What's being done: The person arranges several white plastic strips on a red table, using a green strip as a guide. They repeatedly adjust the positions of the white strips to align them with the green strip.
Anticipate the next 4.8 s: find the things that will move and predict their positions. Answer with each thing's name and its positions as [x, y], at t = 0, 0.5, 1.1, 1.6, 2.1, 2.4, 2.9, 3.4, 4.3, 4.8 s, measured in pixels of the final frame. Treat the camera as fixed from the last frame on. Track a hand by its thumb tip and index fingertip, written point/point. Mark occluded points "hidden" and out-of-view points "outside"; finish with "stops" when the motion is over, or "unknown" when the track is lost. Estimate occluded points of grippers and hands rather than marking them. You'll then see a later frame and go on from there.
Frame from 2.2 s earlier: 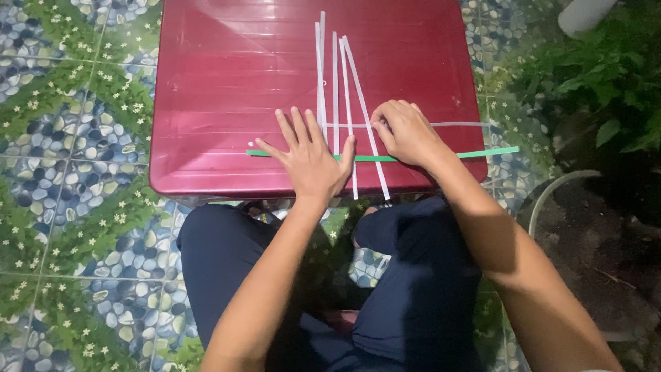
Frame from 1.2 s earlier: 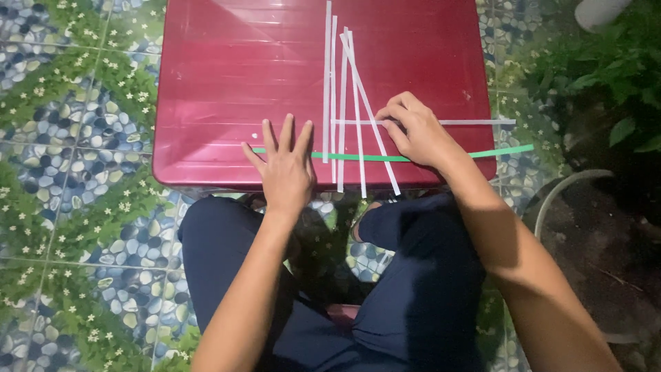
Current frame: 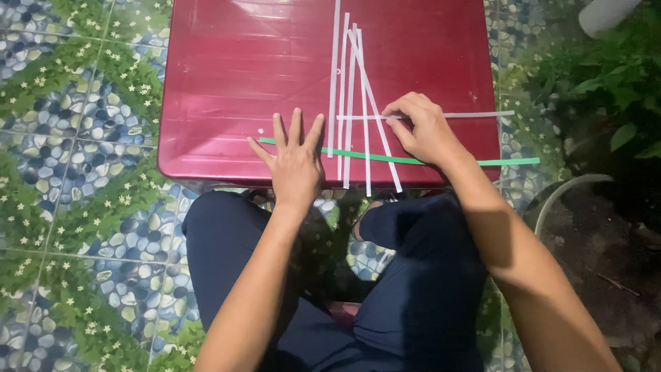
white plastic strip: [426, 116] [424, 117] [428, 111] [428, 109] [421, 120] [412, 120] stops
white plastic strip: [375, 112] [375, 112] [375, 112] [351, 119] [343, 126] [343, 126] [360, 103] [408, 86] [389, 107] [391, 107]
left hand: [310, 153]/[320, 119] [310, 153]/[322, 122] [311, 152]/[327, 125] [309, 146]/[326, 127] [311, 148]/[328, 125] [309, 146]/[326, 126] [307, 145]/[323, 125] [310, 150]/[322, 123] [312, 150]/[314, 118] [309, 155]/[297, 114]
right hand: [389, 121]/[386, 116] [385, 121]/[384, 118] [386, 118]/[384, 116] [382, 121]/[381, 120] [378, 129]/[376, 123] [371, 147]/[374, 140] [387, 142]/[387, 138] [417, 116]/[417, 108] [416, 161]/[417, 153] [400, 189]/[404, 188]

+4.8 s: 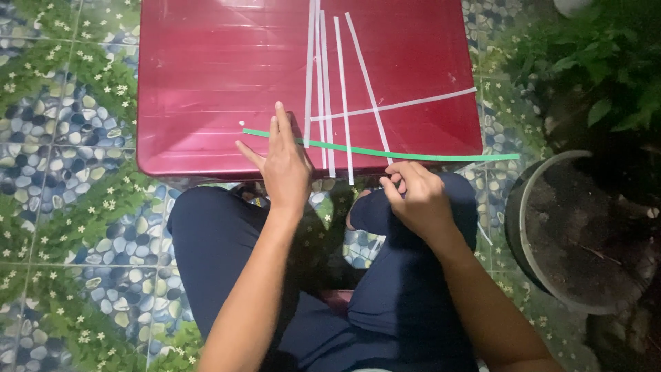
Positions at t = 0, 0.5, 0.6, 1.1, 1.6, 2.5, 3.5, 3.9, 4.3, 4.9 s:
white plastic strip: [393, 105] [393, 105] [393, 105] [388, 102] [388, 102] [384, 102] [381, 102] stops
white plastic strip: [327, 94] [327, 94] [327, 94] [322, 89] [323, 95] [319, 97] [316, 101] stops
left hand: [292, 149]/[276, 107] [297, 150]/[294, 123] [296, 148]/[294, 125] [290, 146]/[299, 127] [292, 151]/[305, 126] [291, 149]/[300, 127] [301, 148]/[294, 129] [297, 147]/[287, 124] [272, 149]/[270, 129] [267, 159]/[274, 125]
right hand: [385, 177]/[388, 175] [366, 138]/[358, 127] [349, 133]/[338, 119] [330, 129]/[322, 116] [332, 127]/[326, 121] [333, 129]/[317, 122] stops

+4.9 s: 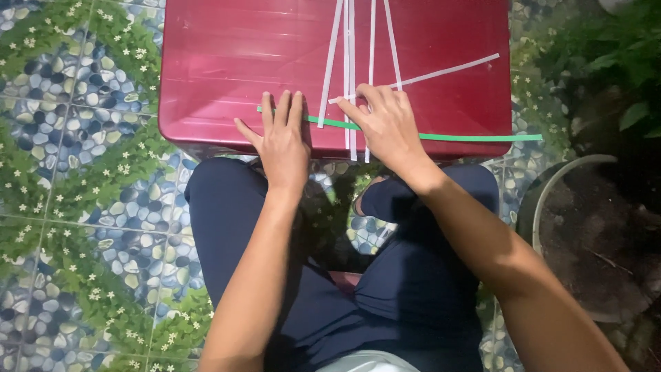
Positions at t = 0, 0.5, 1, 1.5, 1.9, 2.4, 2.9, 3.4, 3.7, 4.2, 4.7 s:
green plastic strip: [399, 133] [399, 133] [399, 133] [393, 128] [389, 126] [390, 125] [392, 119] [392, 114] [392, 113] [388, 110] [387, 110]
left hand: [290, 133]/[301, 98] [294, 121]/[303, 104] [292, 124]/[300, 101] [286, 127]/[294, 95] [283, 136]/[293, 101] [286, 129]/[291, 94] [288, 123]/[287, 89] [293, 121]/[287, 91] [293, 120]/[286, 89] [291, 124]/[290, 90] [311, 110]/[309, 67]
right hand: [362, 107]/[341, 100] [365, 106]/[341, 99] [365, 107]/[340, 96] [375, 105]/[353, 87] [415, 112]/[409, 94] [426, 123]/[424, 120] [431, 119]/[429, 117] [432, 115]/[431, 113] [433, 111]/[432, 110] [425, 110]/[426, 104] [425, 108]/[425, 107]

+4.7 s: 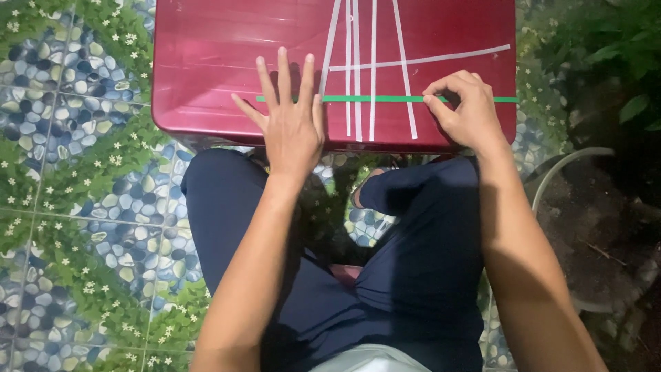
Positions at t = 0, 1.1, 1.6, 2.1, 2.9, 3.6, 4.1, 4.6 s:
white plastic strip: [419, 61] [419, 61] [417, 59] [406, 53] [411, 73] stops
white plastic strip: [403, 56] [406, 55] [400, 54] [400, 54] [396, 58] [392, 73] stops
left hand: [310, 99]/[308, 53] [336, 99]/[329, 59] [334, 97]/[321, 54] [333, 97]/[305, 59] [335, 100]/[304, 60] stops
right hand: [427, 97]/[427, 97] [400, 71]/[395, 59] [352, 67]/[348, 64] [342, 77]/[338, 72] [345, 79]/[335, 78] [392, 66]/[380, 51] [414, 82]/[404, 73] [414, 80]/[407, 66]

